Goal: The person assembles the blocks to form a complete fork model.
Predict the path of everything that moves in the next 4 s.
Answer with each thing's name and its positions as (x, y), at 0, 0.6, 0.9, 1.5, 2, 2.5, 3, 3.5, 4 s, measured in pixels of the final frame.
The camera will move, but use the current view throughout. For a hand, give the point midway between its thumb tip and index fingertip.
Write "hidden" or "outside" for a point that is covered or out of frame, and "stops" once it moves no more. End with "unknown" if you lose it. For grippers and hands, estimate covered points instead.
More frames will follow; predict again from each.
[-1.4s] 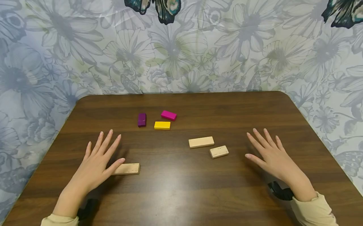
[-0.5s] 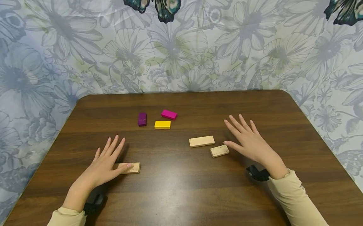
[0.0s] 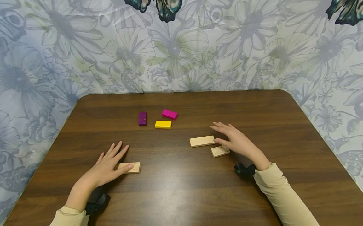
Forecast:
long plain wooden block: (202, 141) (202, 141) (202, 140) (202, 139) (204, 133) (205, 126) (193, 134) (192, 135) (190, 136)

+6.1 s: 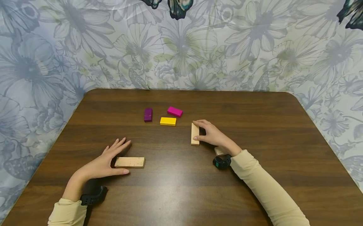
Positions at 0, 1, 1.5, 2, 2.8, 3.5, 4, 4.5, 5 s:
long plain wooden block: (130, 163) (130, 162) (130, 161) (140, 141) (194, 114) (196, 117) stops
right hand: (189, 130) (190, 129) (188, 138) (191, 138) stops

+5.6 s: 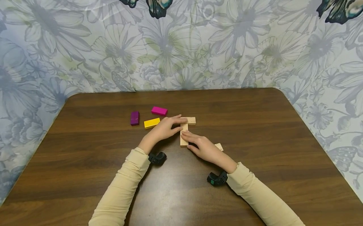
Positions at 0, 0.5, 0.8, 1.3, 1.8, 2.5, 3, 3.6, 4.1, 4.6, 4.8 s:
short plain wooden block: (217, 148) (217, 148) (217, 148) (217, 148) (211, 148) (207, 146) (200, 148) (199, 148) (196, 149) (190, 151) (189, 153)
right hand: (180, 140) (187, 135) (210, 133) (215, 147) (207, 146) (203, 145) (200, 147) (199, 149) (197, 145) (189, 144) (188, 146)

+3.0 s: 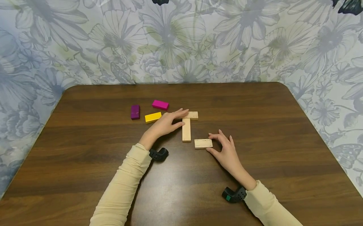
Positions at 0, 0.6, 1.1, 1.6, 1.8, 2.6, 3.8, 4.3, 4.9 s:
short plain wooden block: (204, 144) (202, 144) (200, 145) (193, 148) (192, 149) (193, 150) (192, 151) (191, 151) (188, 150)
right hand: (203, 143) (202, 145) (200, 141) (191, 140) (190, 142) (189, 141) (189, 147) (187, 150) (186, 150)

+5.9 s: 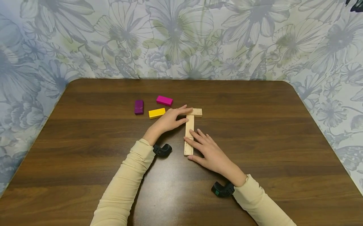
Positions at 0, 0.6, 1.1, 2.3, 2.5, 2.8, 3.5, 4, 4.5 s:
right hand: (182, 148) (185, 136) (185, 133) unknown

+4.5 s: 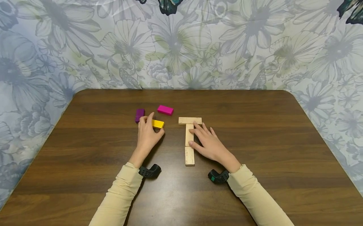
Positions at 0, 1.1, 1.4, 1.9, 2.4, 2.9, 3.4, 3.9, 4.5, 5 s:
yellow block: (157, 124) (159, 122) (161, 122) (169, 115) (190, 105) (205, 109) (205, 110) (205, 111) stops
left hand: (154, 121) (153, 122) (154, 122) (163, 110) (185, 99) (201, 103) (200, 104) (201, 107) stops

